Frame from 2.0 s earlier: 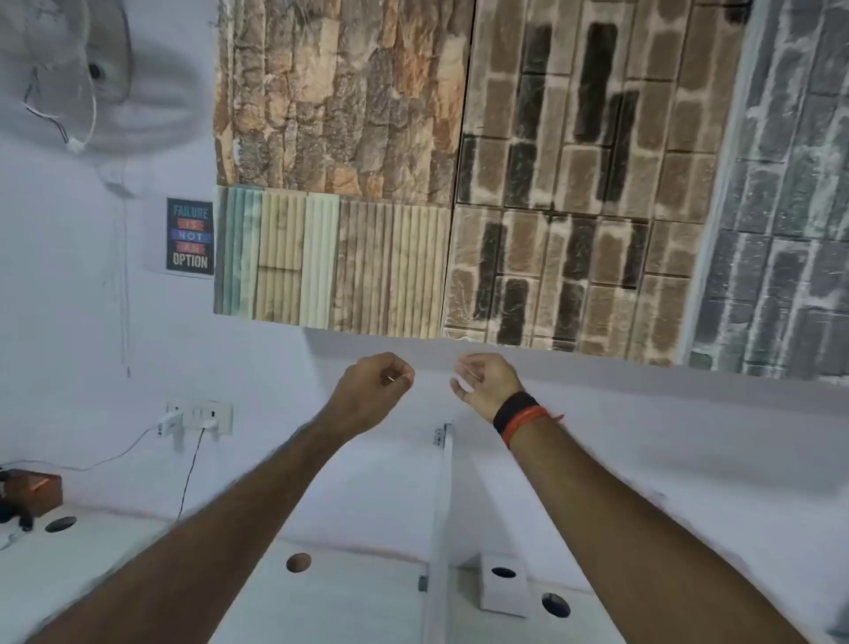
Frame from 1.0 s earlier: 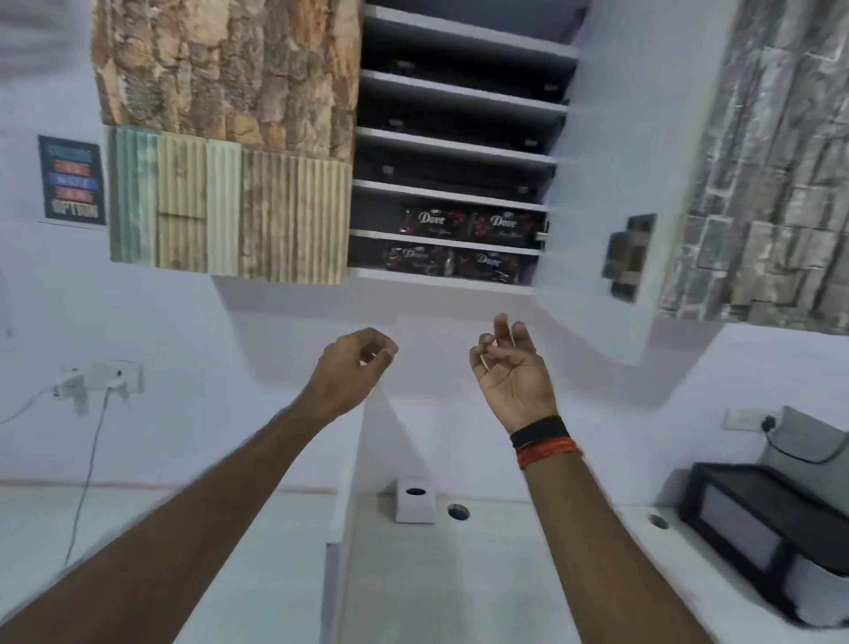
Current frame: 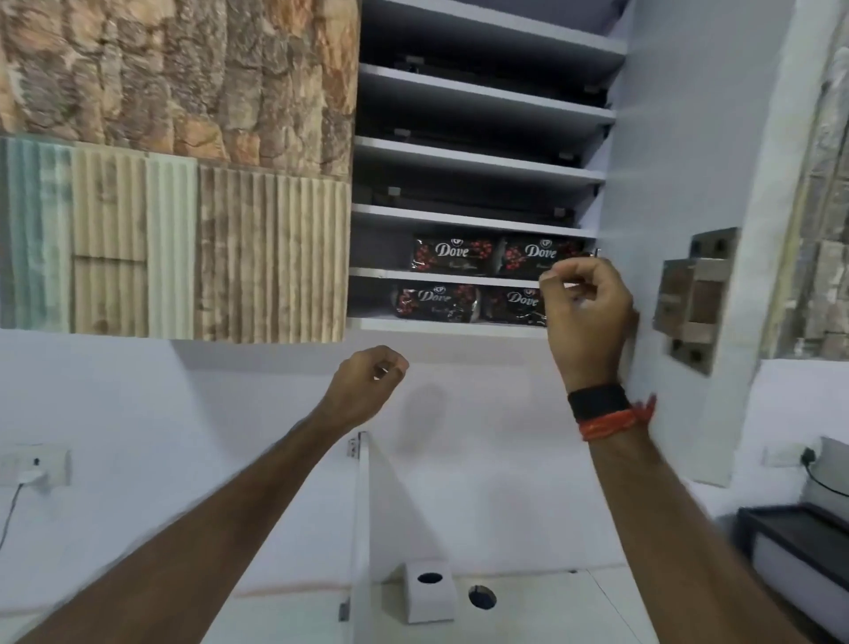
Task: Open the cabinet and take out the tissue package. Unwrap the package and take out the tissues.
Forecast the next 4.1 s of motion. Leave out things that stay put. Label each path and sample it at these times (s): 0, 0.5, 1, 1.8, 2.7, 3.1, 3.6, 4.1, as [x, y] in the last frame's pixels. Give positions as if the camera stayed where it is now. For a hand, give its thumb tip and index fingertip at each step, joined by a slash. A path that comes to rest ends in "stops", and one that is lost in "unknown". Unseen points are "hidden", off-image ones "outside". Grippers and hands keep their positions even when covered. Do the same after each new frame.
brown brick-pattern cabinet door: [710, 219] [690, 223] [690, 223] [690, 223] [690, 223] hidden hidden hidden
Dove plastic tissue wrapper: [436, 301] [436, 301] [430, 301] [425, 320] [459, 632] outside outside outside
stack of white tissues: hidden hidden hidden hidden [454, 606] outside outside outside
left hand: [399, 366]/[405, 368] [420, 345]/[422, 347] [386, 367]/[390, 368] [411, 403]/[419, 399] outside/[457, 640] outside outside outside
right hand: [554, 275]/[557, 272] [451, 312]/[446, 290] [398, 337]/[427, 306] [438, 331]/[433, 314] [509, 636]/[485, 615] [519, 642]/[509, 636] outside outside

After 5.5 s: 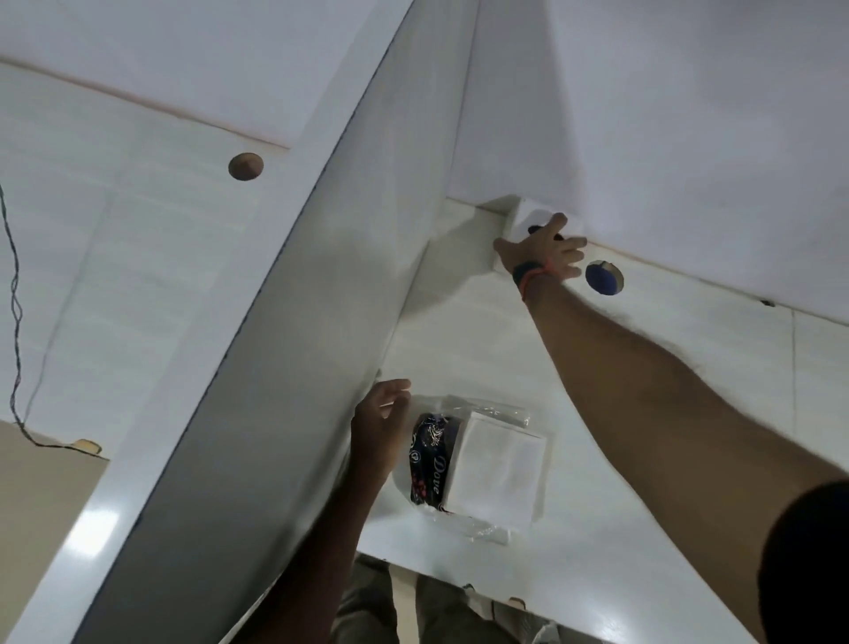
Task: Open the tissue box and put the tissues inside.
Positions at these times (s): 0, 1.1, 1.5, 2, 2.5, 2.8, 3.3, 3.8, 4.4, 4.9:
stack of white tissues: [496, 470] [496, 470] [496, 470] [496, 470] [496, 470] [496, 470] [496, 470] [492, 463] [521, 465] [544, 427]
white tissue box with oval slot: [536, 232] [515, 419] [517, 405] [528, 405] [562, 365] [554, 359] [570, 371] stops
gray square tissue box base: hidden [469, 388] [470, 372] [478, 370] [450, 346] [432, 350] [435, 342] stops
left hand: [408, 394]/[413, 385] [471, 397]/[476, 381] [480, 396]/[491, 372] [496, 394]/[506, 376] [422, 348]/[463, 348] [408, 342]/[440, 341] [426, 347]/[405, 344] [483, 470]/[464, 463] [512, 450]/[489, 449] [528, 418]/[518, 405]
right hand: [494, 248]/[550, 231] [524, 432]/[517, 378] [517, 419]/[529, 356] [526, 420]/[537, 357] [578, 367]/[557, 359] [590, 361]/[560, 356] [582, 427]/[572, 442] [498, 468]/[516, 471] [537, 475]/[531, 455] [567, 431]/[553, 426]

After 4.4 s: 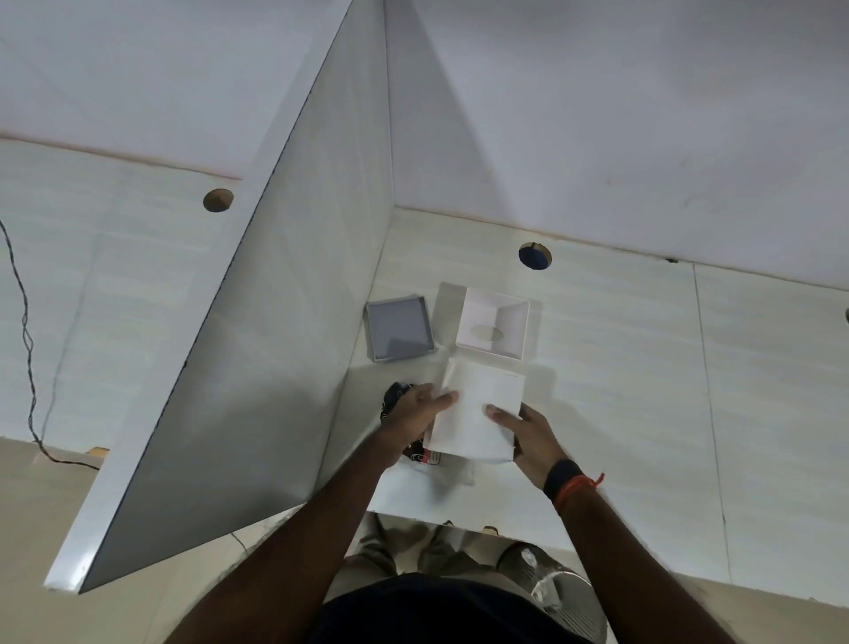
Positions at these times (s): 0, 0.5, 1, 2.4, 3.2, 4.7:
stack of white tissues: [476, 410] [490, 376] [504, 309] [500, 311] [499, 321] [492, 324]
left hand: [461, 392]/[448, 401] [470, 364]/[465, 359] [477, 297]/[476, 294] [488, 314]/[490, 272] [470, 330]/[488, 308] [465, 347]/[475, 320]
right hand: [485, 411]/[482, 400] [503, 372]/[495, 372] [520, 311]/[520, 312] [506, 318]/[525, 284] [513, 333]/[512, 298] [510, 342]/[505, 310]

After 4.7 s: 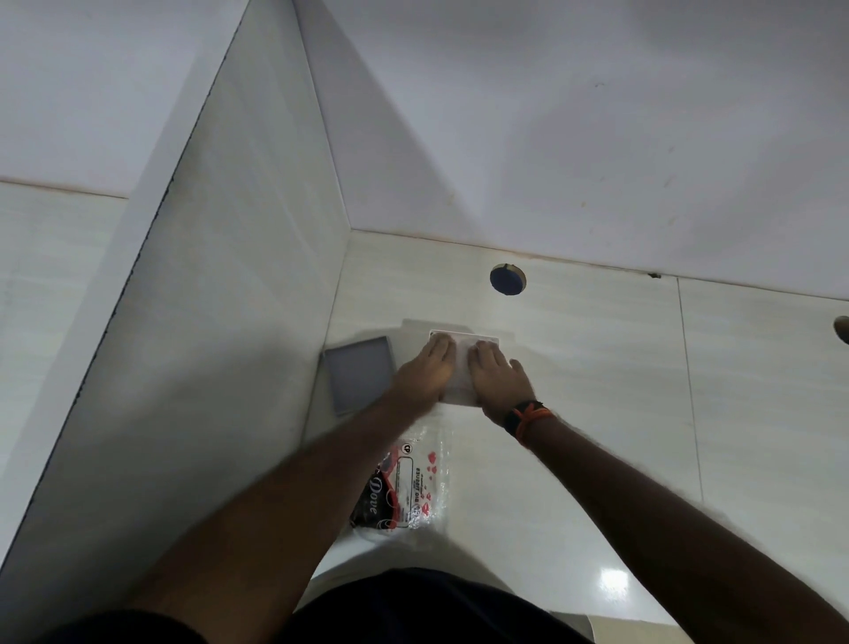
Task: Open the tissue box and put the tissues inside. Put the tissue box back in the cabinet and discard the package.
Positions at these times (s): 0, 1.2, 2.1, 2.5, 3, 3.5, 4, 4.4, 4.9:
white tissue box with oval slot: [462, 378] [462, 378] [466, 378] [467, 378] [451, 362] [427, 295] [438, 259] stops
gray square tissue box base: [359, 374] [463, 355] [468, 369] [470, 364] hidden hidden hidden hidden hidden
left hand: [433, 394]/[444, 362] [420, 332]/[429, 349] [438, 354]/[424, 369] [439, 334]/[432, 364] [432, 360]/[421, 362] [385, 337]/[384, 333] [381, 373]/[382, 366] [381, 416]/[364, 403] [374, 477]/[349, 470]
right hand: [482, 385]/[476, 348] [496, 355]/[495, 351] [503, 369]/[502, 373] [497, 341]/[490, 370] [479, 360]/[477, 366] [445, 304]/[446, 307] [458, 276]/[455, 280] [470, 382]/[470, 373] [426, 460]/[445, 477]

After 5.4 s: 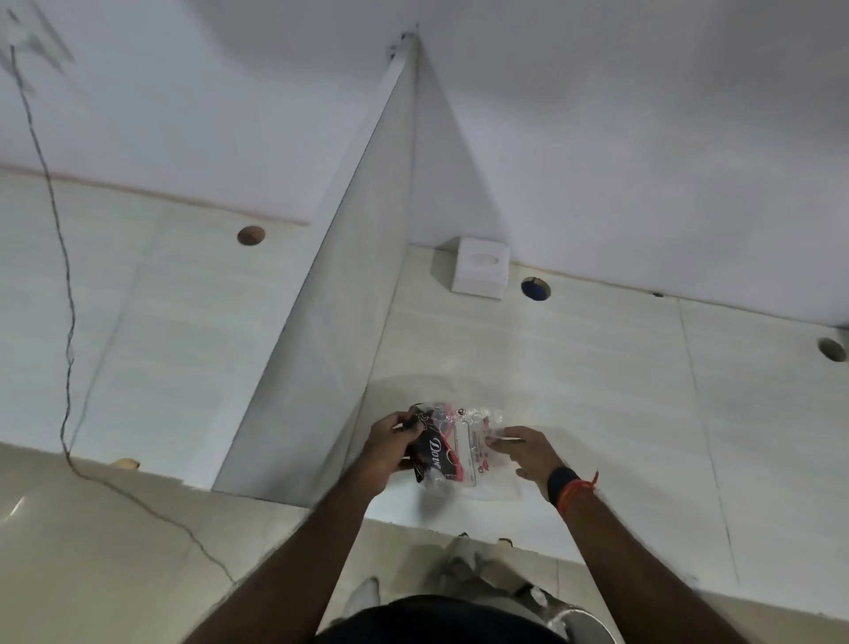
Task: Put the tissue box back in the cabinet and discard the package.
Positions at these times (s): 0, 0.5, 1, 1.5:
Dove plastic tissue wrapper: [454, 446] [468, 462] [524, 547] outside
left hand: [422, 429]/[421, 427] [439, 460]/[438, 423] [518, 535]/[535, 558] outside
right hand: [487, 441]/[495, 436] [524, 486]/[505, 459] [557, 552]/[538, 543] outside

